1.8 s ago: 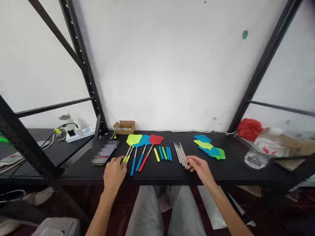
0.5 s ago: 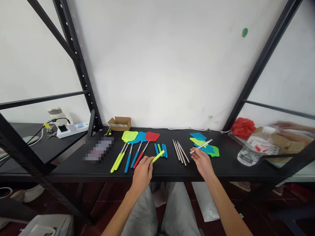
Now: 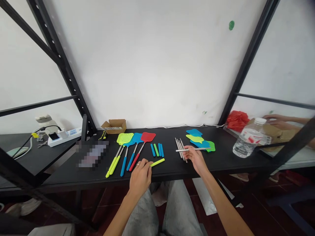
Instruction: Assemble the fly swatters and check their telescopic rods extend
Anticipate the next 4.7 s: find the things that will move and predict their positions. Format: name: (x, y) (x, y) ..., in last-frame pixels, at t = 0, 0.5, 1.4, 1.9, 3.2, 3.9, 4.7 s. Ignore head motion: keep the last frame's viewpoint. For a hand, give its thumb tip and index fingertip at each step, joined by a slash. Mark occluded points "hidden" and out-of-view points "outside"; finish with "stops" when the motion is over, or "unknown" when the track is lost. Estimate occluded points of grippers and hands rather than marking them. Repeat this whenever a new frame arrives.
metal telescopic rod: (192, 149) (184, 153) (181, 154) (178, 155) (172, 157) (168, 154) (169, 155)
right hand: (188, 147)/(185, 149) (187, 150)/(181, 152) (184, 152)/(181, 153) (182, 153)/(180, 149) (180, 155)/(177, 154) (198, 142)/(202, 141) (193, 143)/(198, 140)

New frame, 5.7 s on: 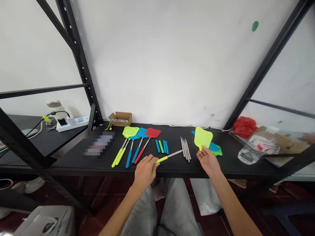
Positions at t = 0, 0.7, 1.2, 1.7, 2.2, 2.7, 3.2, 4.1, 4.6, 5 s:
yellow swatter handle: (161, 159) (161, 161) (161, 162) (148, 148) (139, 150) (137, 155) stops
metal telescopic rod: (175, 153) (176, 155) (176, 156) (157, 138) (141, 142) stops
yellow swatter head: (203, 138) (200, 146) (201, 146) (171, 126) (146, 132) stops
blue swatter handle: (158, 146) (158, 146) (158, 146) (158, 146) (158, 146) (158, 146) (156, 145) (166, 157) stops
metal telescopic rod: hidden hidden hidden (188, 149) (188, 149) (188, 147) (185, 142) (192, 153) (188, 152) (188, 153)
left hand: (157, 162)/(158, 163) (157, 162)/(159, 162) (158, 163)/(160, 165) (145, 153)/(147, 152) (138, 153)/(139, 152) (162, 153)/(162, 151) (154, 152)/(156, 150) (157, 160)/(161, 157) stops
right hand: (201, 147)/(202, 149) (192, 152)/(190, 149) (192, 154)/(188, 151) (195, 150)/(193, 148) (192, 153)/(191, 152) (191, 154)/(190, 153) (187, 148)/(188, 148) (191, 152)/(190, 153) (192, 149)/(187, 151) (191, 150)/(186, 152)

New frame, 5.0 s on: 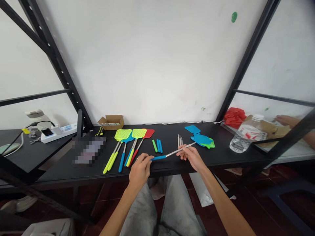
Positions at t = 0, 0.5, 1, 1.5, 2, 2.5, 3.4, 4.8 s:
metal telescopic rod: (181, 149) (181, 149) (178, 152) (174, 152) (173, 153) (166, 148) (162, 145) (165, 147)
blue swatter head: (202, 140) (202, 140) (202, 140) (202, 140) (202, 140) (202, 140) (202, 140) (179, 136)
right hand: (184, 147)/(179, 149) (184, 148)/(178, 149) (176, 153)/(173, 151) (180, 149)/(178, 151) (179, 150)/(176, 153) (168, 149)/(166, 143) (180, 135)/(181, 131) (187, 140)/(187, 138)

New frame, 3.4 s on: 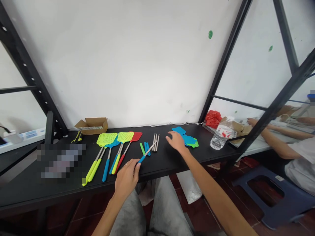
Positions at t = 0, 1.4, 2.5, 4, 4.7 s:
metal telescopic rod: (151, 148) (153, 150) (152, 151) (120, 148) (127, 146)
blue swatter head: (188, 140) (167, 138) (166, 138) (125, 133) (126, 135)
left hand: (139, 165)/(141, 162) (140, 165)/(142, 162) (139, 166)/(142, 163) (120, 161)/(122, 156) (144, 152)/(144, 149)
right hand: (167, 137)/(169, 133) (174, 141)/(174, 140) (174, 140)/(173, 137) (172, 142)/(170, 141) (164, 145)/(165, 146)

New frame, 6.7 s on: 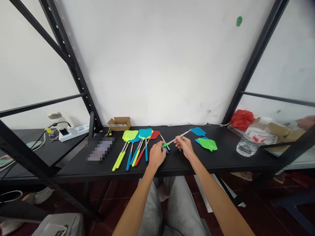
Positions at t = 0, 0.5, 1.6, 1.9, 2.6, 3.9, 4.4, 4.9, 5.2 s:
green swatter handle: (166, 144) (165, 146) (162, 146) (162, 146) (160, 145) (160, 146) (162, 147) stops
metal telescopic rod: (180, 136) (176, 139) (172, 139) (172, 139) (170, 137) (170, 138) (173, 141) stops
green swatter head: (208, 144) (208, 144) (208, 144) (208, 144) (211, 143) hidden (189, 133) stops
right hand: (177, 137)/(176, 138) (174, 139)/(170, 140) (180, 136)/(178, 134) (179, 137)/(178, 137) (194, 143)/(199, 141) unknown

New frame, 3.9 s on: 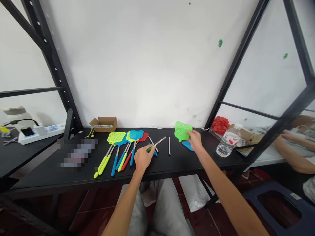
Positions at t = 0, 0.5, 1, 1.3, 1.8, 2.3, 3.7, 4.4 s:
green swatter handle: (150, 149) (152, 151) (152, 151) (152, 151) (153, 151) (154, 150) (114, 160) (114, 160)
metal telescopic rod: (159, 142) (162, 144) (163, 145) (162, 145) (162, 145) (162, 144) (124, 147) (124, 147)
green swatter head: hidden (178, 136) (177, 137) (176, 136) (176, 136) (176, 134) (133, 137) (133, 137)
metal telescopic rod: (169, 146) (169, 146) (169, 146) (169, 146) (169, 146) (169, 146) (172, 142) (173, 138)
left hand: (155, 147)/(153, 146) (156, 149)/(155, 148) (157, 149)/(155, 149) (157, 149)/(156, 149) (157, 149)/(156, 148) (157, 151)/(157, 147) (153, 152)/(153, 148) (149, 152)/(148, 143)

